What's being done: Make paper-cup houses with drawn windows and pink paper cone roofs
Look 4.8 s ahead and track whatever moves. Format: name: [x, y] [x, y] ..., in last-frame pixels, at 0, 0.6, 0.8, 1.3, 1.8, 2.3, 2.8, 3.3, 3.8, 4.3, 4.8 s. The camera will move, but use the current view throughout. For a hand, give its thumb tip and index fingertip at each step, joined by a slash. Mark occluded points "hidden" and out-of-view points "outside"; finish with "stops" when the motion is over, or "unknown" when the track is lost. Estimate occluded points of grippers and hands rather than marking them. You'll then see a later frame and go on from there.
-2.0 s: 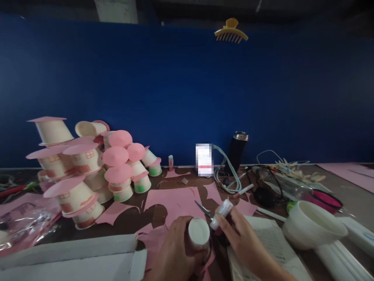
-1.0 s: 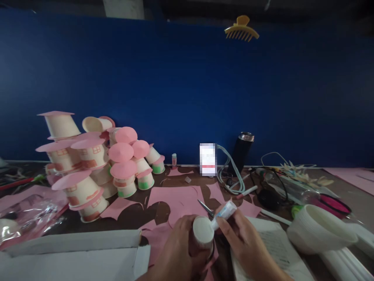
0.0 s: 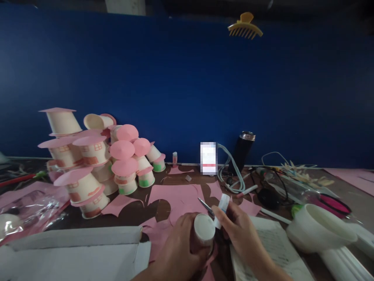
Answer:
white paper cup with drawn windows: [204, 232] [206, 234] [206, 234] [205, 234] [205, 234] [204, 230] [201, 227] [200, 225] [197, 225] [196, 223] [199, 227]
white and blue glue tube: [221, 212] [225, 211] [226, 211] [227, 211] [227, 211] [229, 210] [226, 216] [224, 223] [222, 227] [223, 232] [227, 221]
left hand: [204, 248]/[204, 219] [205, 249]/[206, 221] [205, 250]/[206, 222] [208, 250]/[205, 221] [208, 250]/[205, 223] [200, 248]/[199, 210] [208, 251]/[202, 215] [200, 241]/[201, 216] [201, 237]/[200, 212] [204, 228]/[198, 208] [205, 242]/[203, 214]
right hand: [214, 206]/[219, 217] [217, 202]/[223, 216] [218, 201]/[222, 215] [216, 214]/[219, 215] [215, 213]/[220, 215] [220, 210]/[224, 214] [216, 219]/[217, 215] [215, 224]/[212, 215] [217, 230]/[210, 222] [218, 233]/[211, 223] [219, 226]/[216, 211]

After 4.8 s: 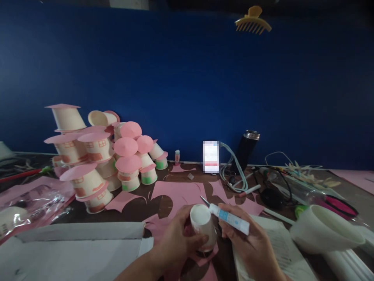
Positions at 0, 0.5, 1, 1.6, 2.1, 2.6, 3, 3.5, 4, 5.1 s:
left hand: [208, 239]/[206, 212] [209, 239]/[206, 213] [206, 233]/[202, 206] [200, 241]/[202, 209] [205, 247]/[202, 217] [200, 243]/[201, 209] [200, 245]/[198, 201] [201, 247]/[201, 204] [202, 247]/[202, 206] [203, 249]/[202, 207]
right hand: [222, 224]/[219, 209] [221, 224]/[216, 213] [225, 227]/[214, 214] [224, 221]/[223, 215] [219, 222]/[217, 219] [221, 216]/[219, 213] [222, 215]/[220, 217] [224, 219]/[223, 221] [223, 222]/[222, 226] [224, 209]/[230, 223]

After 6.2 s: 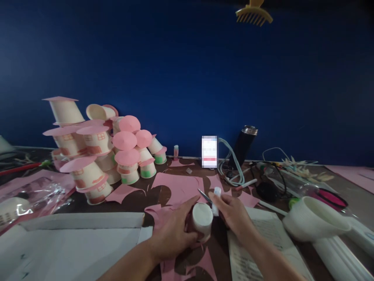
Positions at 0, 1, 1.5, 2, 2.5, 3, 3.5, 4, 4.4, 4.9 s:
white and blue glue tube: [216, 201] [223, 202] [222, 212] [221, 221] [236, 210] [230, 206] [219, 210] [210, 207] [215, 203] [215, 209]
left hand: [193, 238]/[199, 196] [200, 240]/[201, 198] [200, 235]/[201, 198] [200, 232]/[201, 199] [196, 229]/[198, 197] [196, 232]/[205, 206] [202, 236]/[205, 208] [202, 236]/[204, 209] [206, 240]/[206, 210] [206, 240]/[205, 213]
right hand: [210, 193]/[222, 210] [215, 203]/[220, 211] [213, 218]/[216, 218] [212, 225]/[210, 221] [232, 207]/[229, 212] [224, 210]/[219, 202] [214, 216]/[211, 212] [205, 212]/[206, 211] [209, 205]/[215, 212] [209, 209]/[217, 219]

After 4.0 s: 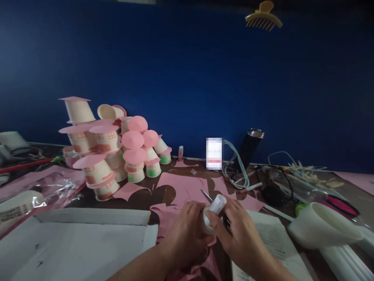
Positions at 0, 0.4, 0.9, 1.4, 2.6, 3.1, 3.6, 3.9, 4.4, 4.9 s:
white and blue glue tube: [216, 208] [221, 205] [221, 211] [220, 210] [219, 207] [231, 201] [269, 183] [258, 189] stops
left hand: [207, 236]/[209, 210] [211, 241]/[211, 211] [210, 241]/[210, 214] [213, 240]/[212, 212] [210, 233]/[208, 210] [211, 235]/[209, 209] [204, 233]/[202, 207] [202, 236]/[196, 199] [203, 234]/[196, 199] [189, 198]/[181, 182]
right hand: [212, 213]/[212, 212] [215, 206]/[220, 213] [215, 210]/[222, 220] [213, 207]/[224, 220] [212, 212]/[222, 221] [224, 202]/[229, 210] [267, 180]/[260, 187] [257, 186]/[254, 196] [257, 187]/[256, 195] unknown

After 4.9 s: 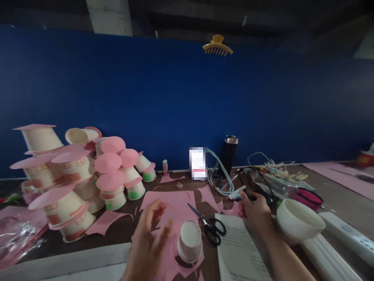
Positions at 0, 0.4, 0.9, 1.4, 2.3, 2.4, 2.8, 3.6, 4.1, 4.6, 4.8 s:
white paper cup with drawn windows: [190, 241] [190, 241] [190, 241] [190, 241] [213, 203] [212, 204] [213, 204] [211, 207] [205, 217] [198, 224] [198, 224]
pink paper cone roof: hidden hidden hidden hidden [188, 220] [189, 219] [190, 219] [185, 215] [180, 214] stops
left hand: [170, 219]/[163, 202] [140, 201]/[144, 202] [144, 221]/[149, 224] [174, 207]/[177, 208] [182, 219]/[183, 218] [185, 226]/[186, 226] [191, 237]/[189, 239] [178, 215]/[179, 221] [174, 209]/[174, 213] [167, 209]/[171, 210] [168, 210]/[172, 211]

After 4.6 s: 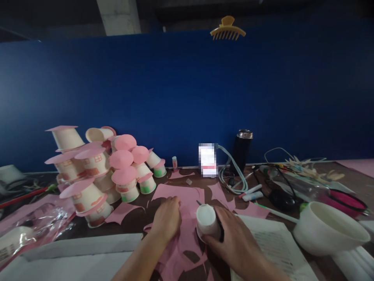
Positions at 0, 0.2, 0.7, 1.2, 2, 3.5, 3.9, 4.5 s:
white paper cup with drawn windows: [207, 222] [207, 221] [207, 221] [207, 221] [207, 222] [198, 239] [198, 244] [197, 246]
pink paper cone roof: [188, 210] [188, 211] [189, 210] [186, 208] [192, 215] [194, 214] [196, 217] [198, 216]
left hand: [177, 204]/[180, 206] [178, 205]/[182, 207] [182, 203]/[186, 210] [176, 203]/[179, 206] [186, 203]/[184, 210] [185, 204]/[182, 199] [187, 207]/[184, 202] [188, 213]/[186, 203]
right hand: [209, 233]/[209, 210] [209, 233]/[209, 211] [209, 233]/[208, 211] [208, 233]/[208, 210] [209, 233]/[208, 211] [206, 247]/[206, 204] [217, 237]/[207, 210] [214, 220]/[208, 207]

